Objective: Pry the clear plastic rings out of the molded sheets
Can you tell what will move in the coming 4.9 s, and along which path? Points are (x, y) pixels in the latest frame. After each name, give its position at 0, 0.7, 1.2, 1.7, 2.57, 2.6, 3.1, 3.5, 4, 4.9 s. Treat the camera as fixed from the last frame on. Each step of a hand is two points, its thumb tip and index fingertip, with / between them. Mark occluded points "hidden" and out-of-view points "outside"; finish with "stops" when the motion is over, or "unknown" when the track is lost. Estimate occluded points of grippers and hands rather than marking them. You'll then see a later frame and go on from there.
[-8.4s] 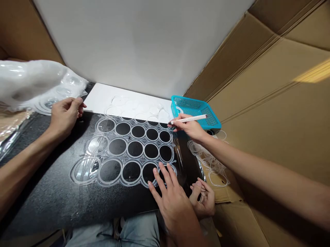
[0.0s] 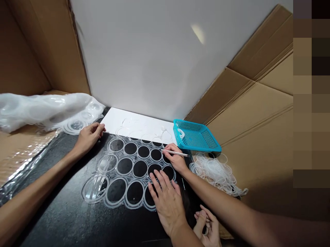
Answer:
right hand: (165, 150)/(162, 152) (162, 150)/(162, 155) (152, 147)/(152, 150) (150, 147)/(150, 149) (163, 157)/(165, 162) (163, 157)/(165, 162) (155, 148)/(154, 152) (165, 164)/(163, 162) (167, 162)/(166, 163) (166, 159)/(165, 162)

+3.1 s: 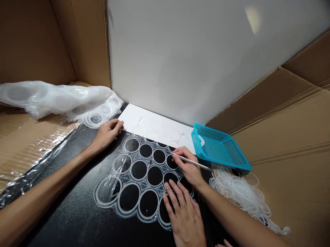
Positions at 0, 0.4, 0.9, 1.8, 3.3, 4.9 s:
clear molded plastic ring sheet: (149, 171) (149, 171) (149, 171) (149, 171) (149, 171) (158, 163)
left hand: (125, 122)/(123, 130) (125, 122)/(123, 130) (125, 122)/(123, 130) (126, 122)/(123, 130) (124, 121)/(123, 129) (129, 130)/(123, 137)
right hand: (174, 155)/(173, 159) (184, 175)/(183, 174) (185, 173)/(184, 174) (185, 169)/(183, 172) (157, 152)/(153, 155) (212, 194)/(199, 183)

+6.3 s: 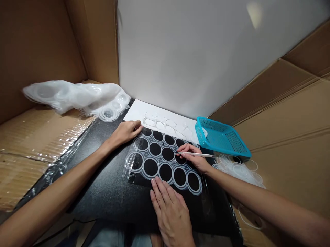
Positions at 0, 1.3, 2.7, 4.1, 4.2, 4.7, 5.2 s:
right hand: (180, 155)/(185, 153) (184, 175)/(186, 172) (171, 182)/(174, 186) (176, 191)/(169, 184) (176, 190)/(168, 184) (177, 187)/(173, 187) (173, 187)/(173, 189)

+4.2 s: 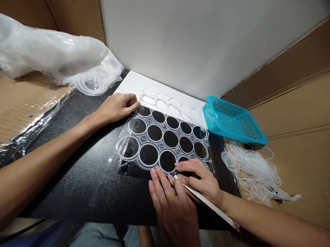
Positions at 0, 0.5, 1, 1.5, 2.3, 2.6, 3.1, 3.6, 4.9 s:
right hand: (182, 181)/(172, 176) (183, 179)/(178, 179) (178, 179)/(179, 182) (172, 141)/(170, 142) (165, 129)/(168, 131) (164, 127)/(168, 131) (164, 129)/(171, 129) (163, 129)/(173, 129) (183, 177)/(190, 175)

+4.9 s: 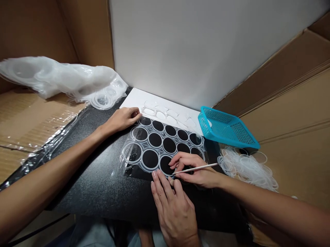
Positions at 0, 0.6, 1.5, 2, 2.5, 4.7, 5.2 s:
clear molded plastic ring sheet: (166, 143) (166, 142) (166, 142) (166, 142) (166, 135) (163, 139) (163, 135)
right hand: (180, 178)/(186, 175) (174, 184)/(167, 176) (165, 184)/(153, 170) unknown

